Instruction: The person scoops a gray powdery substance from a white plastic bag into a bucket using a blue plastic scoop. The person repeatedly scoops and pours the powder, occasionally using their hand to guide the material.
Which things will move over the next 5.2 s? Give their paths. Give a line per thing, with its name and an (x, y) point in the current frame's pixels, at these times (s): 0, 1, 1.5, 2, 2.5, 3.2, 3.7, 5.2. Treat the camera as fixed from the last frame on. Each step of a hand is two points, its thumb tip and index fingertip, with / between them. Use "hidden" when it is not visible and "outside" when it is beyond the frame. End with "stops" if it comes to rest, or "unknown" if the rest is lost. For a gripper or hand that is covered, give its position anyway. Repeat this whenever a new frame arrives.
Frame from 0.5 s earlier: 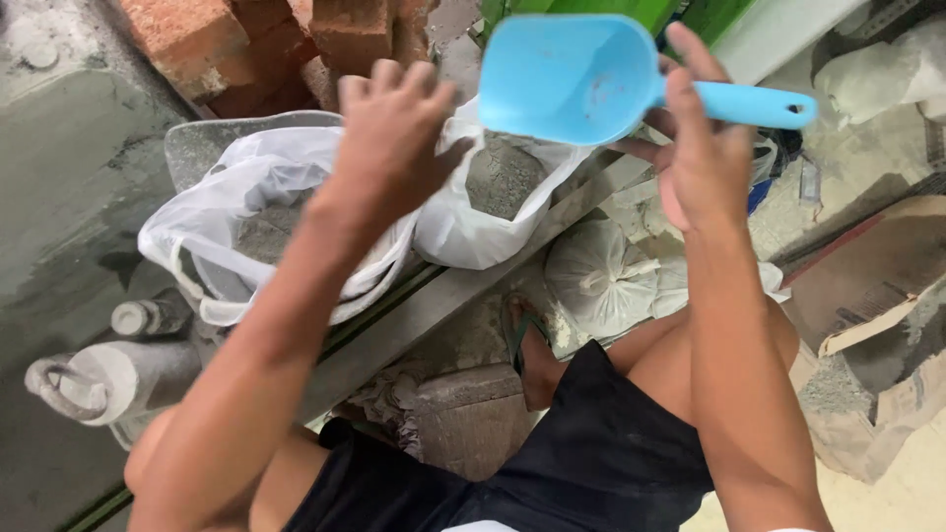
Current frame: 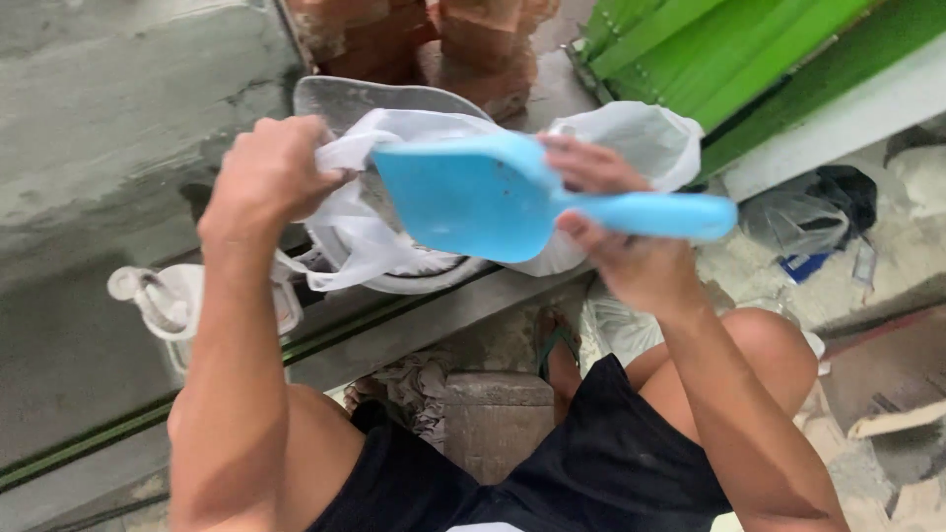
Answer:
blue plastic scoop: (517, 202) (429, 198) (438, 194) (476, 167) (619, 135) (679, 187) (637, 179) (597, 198)
large white plastic bag of powder: (377, 207) (375, 189) (387, 190) (393, 192) (415, 186) stops
small white plastic bag of powder: (628, 155) (628, 155) (628, 155) (628, 155) (628, 155) (628, 155) (612, 183) (588, 181)
left hand: (356, 178)/(326, 167) (329, 175)/(336, 214) (344, 175)/(349, 208) (333, 156)/(329, 195) (402, 131)/(396, 97) (579, 219)/(565, 156) (577, 220)/(560, 148) (539, 187)/(532, 184)
right hand: (558, 222)/(549, 164) (424, 214)/(407, 185) (443, 183)/(440, 165) (528, 149)/(513, 132) (710, 141)/(680, 120) (705, 188)/(711, 165) (629, 182)/(644, 140) (621, 201)/(620, 192)

